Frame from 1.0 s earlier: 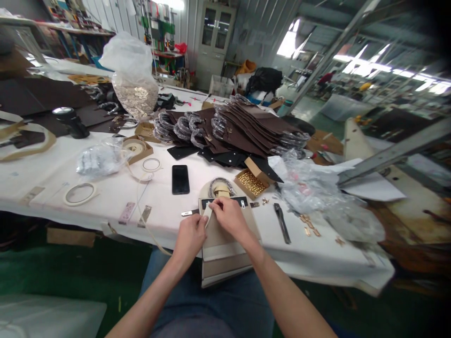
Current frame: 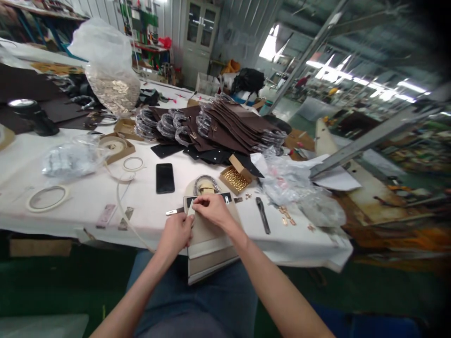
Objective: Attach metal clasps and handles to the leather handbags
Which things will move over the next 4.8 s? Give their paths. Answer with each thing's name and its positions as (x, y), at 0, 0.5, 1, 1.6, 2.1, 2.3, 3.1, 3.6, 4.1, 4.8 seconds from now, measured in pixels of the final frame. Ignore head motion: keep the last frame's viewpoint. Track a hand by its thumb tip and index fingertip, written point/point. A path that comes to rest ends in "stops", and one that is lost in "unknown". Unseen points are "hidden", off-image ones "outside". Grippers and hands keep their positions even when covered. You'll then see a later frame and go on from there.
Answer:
long beige tape strip: (127, 221) (129, 218) (137, 218) (144, 232) (180, 218) (182, 217) (172, 202) (169, 203) (167, 203) (169, 208)
left hand: (196, 214)/(193, 226) (195, 216)/(193, 226) (196, 215)/(195, 224) (199, 226)/(195, 243) (236, 229)/(230, 242) (241, 230)/(238, 236) (235, 210)/(236, 224) (232, 207)/(234, 219) (236, 208)/(233, 221) (234, 212)/(232, 225)
right hand: (196, 205)/(194, 204) (196, 206)/(194, 204) (197, 206)/(195, 203) (217, 202)/(213, 199) (238, 229)/(232, 234) (240, 225)/(235, 234) (238, 201)/(236, 203) (233, 197)/(233, 200) (229, 198)/(230, 198) (232, 204)/(230, 201)

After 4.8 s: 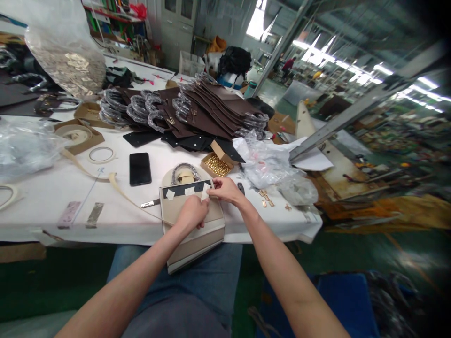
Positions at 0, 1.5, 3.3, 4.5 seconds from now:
brown handbag panel with beige lining: (192, 225) (191, 224) (211, 205) (191, 217)
long beige tape strip: (130, 202) hidden (74, 185) (74, 185)
right hand: (209, 192)/(207, 188) (211, 189)/(216, 196) (175, 212)/(177, 194) (172, 193)/(172, 191)

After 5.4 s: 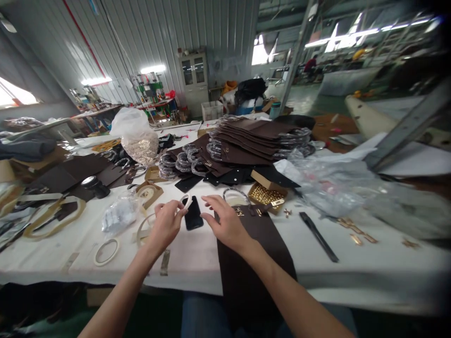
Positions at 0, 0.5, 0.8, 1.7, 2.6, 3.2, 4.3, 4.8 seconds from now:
small thin white tape roll: (185, 201) (191, 217) (194, 227) (197, 234) (218, 241) hidden (166, 209) (166, 209)
left hand: (184, 209)/(183, 212) (194, 228)/(194, 231) (196, 232)/(194, 223) (197, 236)/(198, 241) (220, 245)/(220, 251) (189, 224)/(182, 203) (205, 230)/(202, 222) (227, 213)/(228, 208)
right hand: (205, 214)/(201, 199) (204, 221)/(197, 222) (203, 229)/(196, 228) (207, 237)/(197, 240) (231, 249)/(222, 251) (248, 226)/(249, 214) (210, 216)/(214, 194) (251, 218)/(247, 218)

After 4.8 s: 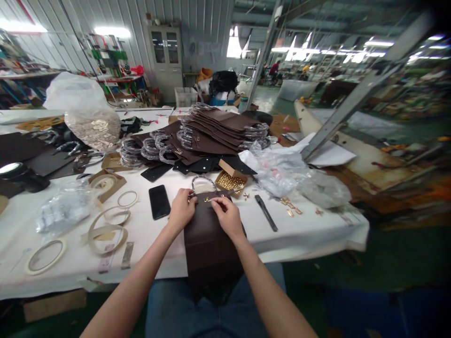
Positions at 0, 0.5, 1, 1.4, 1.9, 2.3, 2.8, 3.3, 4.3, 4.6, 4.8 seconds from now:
left hand: (194, 199)/(196, 195) (204, 203)/(208, 198) (203, 201)/(205, 200) (204, 201)/(205, 203) (205, 202)/(208, 201) (205, 201)/(207, 203) (205, 201)/(208, 203) (203, 200)/(205, 198) (204, 203)/(205, 206) stops

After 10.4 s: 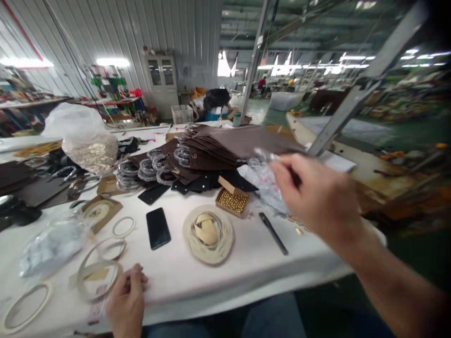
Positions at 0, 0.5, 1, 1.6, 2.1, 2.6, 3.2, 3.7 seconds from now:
brown handbag panel with clasp and handle: (250, 143) (221, 270) (213, 270) (214, 280) (215, 275) (220, 268) stops
flat black leather piece: (240, 180) (240, 180) (240, 180) (240, 180) (240, 180) (239, 182) (299, 133) (298, 169)
left hand: (140, 263)/(141, 278) (188, 268)/(191, 275) (190, 283)/(183, 289) (181, 282)/(172, 292) (188, 228)/(184, 225) (193, 227)/(189, 223) (194, 227)/(189, 222) (193, 232)/(195, 225)
right hand: (270, 175)/(272, 170) outside outside (212, 240)/(215, 236) (210, 232)/(211, 218) (252, 189)/(251, 190) (317, 157)/(310, 150) (212, 238)/(214, 238)

